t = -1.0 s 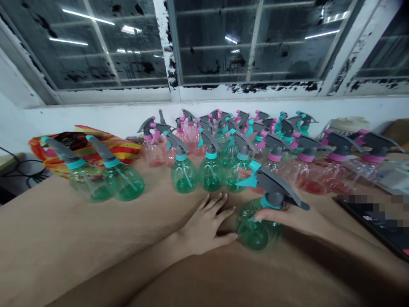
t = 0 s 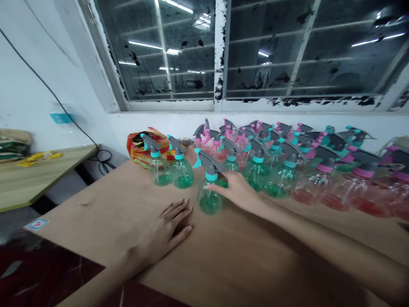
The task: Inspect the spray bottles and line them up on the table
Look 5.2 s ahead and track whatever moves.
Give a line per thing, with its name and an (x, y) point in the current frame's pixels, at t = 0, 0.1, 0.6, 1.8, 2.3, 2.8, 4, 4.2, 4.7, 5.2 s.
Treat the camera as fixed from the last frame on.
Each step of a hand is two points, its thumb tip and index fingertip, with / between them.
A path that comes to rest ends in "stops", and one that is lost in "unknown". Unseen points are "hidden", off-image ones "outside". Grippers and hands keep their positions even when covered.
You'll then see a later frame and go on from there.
green spray bottle with teal collar: (210, 188) (208, 182) (205, 170) (205, 164) stops
green spray bottle with teal collar: (231, 165) (231, 165) (231, 165) (231, 173) (283, 218) (341, 229) (324, 208) (323, 207) (325, 206) (327, 204)
left hand: (190, 230)/(194, 209) (188, 231)/(191, 210) (188, 231)/(191, 210) (188, 231)/(192, 208) (269, 262)/(259, 212) (336, 269)/(321, 218) (279, 226)/(277, 204) stops
right hand: (208, 185)/(211, 176) (204, 178)/(209, 171) (201, 165)/(206, 157) (226, 167)/(233, 165) (289, 216)/(285, 202) (344, 217)/(338, 191) (315, 192)/(311, 193) (313, 192)/(317, 197) (316, 193)/(308, 189) (310, 186)/(307, 186)

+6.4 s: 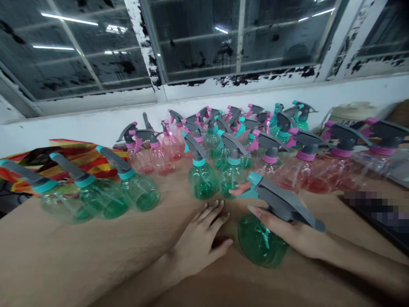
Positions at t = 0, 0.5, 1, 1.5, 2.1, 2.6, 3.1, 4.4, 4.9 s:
left hand: (231, 243)/(229, 214) (231, 243)/(230, 214) (231, 244)/(230, 215) (231, 243)/(230, 214) (231, 242)/(230, 214) (231, 243)/(231, 215) (231, 243)/(230, 215) (231, 242)/(229, 215) (226, 248)/(225, 222)

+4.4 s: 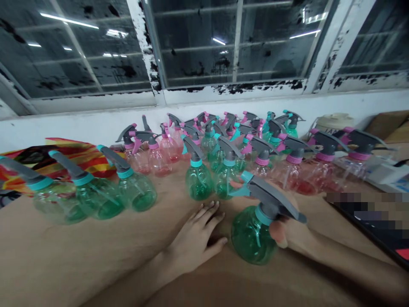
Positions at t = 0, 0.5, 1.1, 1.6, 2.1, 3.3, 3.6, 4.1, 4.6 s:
green spray bottle with teal collar: hidden (258, 226) (168, 197) (167, 183) (167, 179) stops
green spray bottle with teal collar: (199, 176) (199, 176) (199, 176) (199, 176) (199, 176) (223, 245) (272, 262) (279, 242) (260, 216)
left hand: (225, 241)/(224, 215) (220, 246)/(220, 222) (148, 282)/(155, 250) (149, 281)/(155, 250) (149, 280)/(157, 249) (227, 298)/(216, 224) outside/(264, 234) (249, 276)/(245, 218) (227, 250)/(226, 215)

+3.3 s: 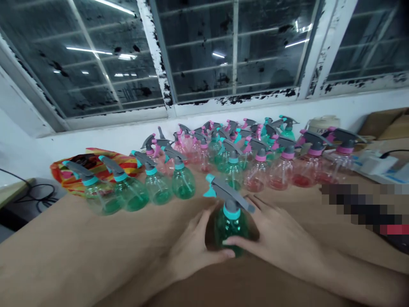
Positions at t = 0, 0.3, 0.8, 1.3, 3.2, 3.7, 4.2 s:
green spray bottle with teal collar: (231, 222) (270, 230) (274, 213) (259, 197) stops
left hand: (236, 258)/(225, 206) (278, 272)/(263, 212) (254, 248)/(248, 205) (235, 232)/(233, 204) (236, 232)/(233, 206) stops
right hand: (229, 238)/(234, 209) (276, 229)/(263, 189) (259, 195)/(254, 184) (248, 179)/(243, 177) (250, 181)/(248, 183) unknown

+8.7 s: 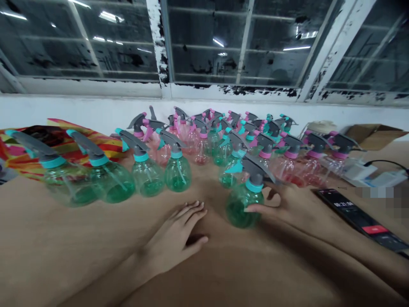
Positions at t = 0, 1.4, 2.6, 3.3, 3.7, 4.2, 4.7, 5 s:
green spray bottle with teal collar: (246, 198) (205, 166) stops
green spray bottle with teal collar: (234, 165) (234, 165) (259, 226) (287, 208) (279, 199) stops
left hand: (206, 237)/(209, 213) (203, 235)/(207, 213) (265, 272)/(247, 207) (254, 240)/(248, 196) (241, 232)/(240, 200) (241, 233)/(238, 202) (242, 232)/(239, 206) (243, 232)/(240, 207)
right hand: (245, 203)/(255, 198) (243, 165)/(246, 165) (266, 242)/(262, 208) (279, 188)/(271, 176) (269, 178)/(264, 173) (268, 177)/(264, 173) (268, 179)/(256, 172) (269, 179)/(257, 169)

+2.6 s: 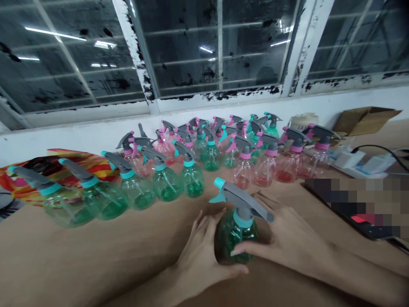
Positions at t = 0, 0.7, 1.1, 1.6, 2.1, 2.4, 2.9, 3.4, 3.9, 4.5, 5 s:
green spray bottle with teal collar: (238, 229) (262, 205) (254, 195) (253, 191) (250, 192) (250, 192) (251, 192) (250, 192) (250, 193) stops
left hand: (247, 274)/(229, 212) (239, 244)/(232, 200) (229, 237)/(226, 204) (229, 238)/(225, 207) (230, 236)/(227, 211) stops
right hand: (236, 246)/(238, 212) (248, 191)/(242, 181) (241, 183)/(237, 178) (240, 182)/(237, 178) (241, 184)/(231, 177) (242, 184)/(232, 175) (240, 182)/(240, 183) (240, 185)/(233, 177) (240, 185)/(231, 174) (241, 182)/(238, 182) (241, 183)/(238, 184)

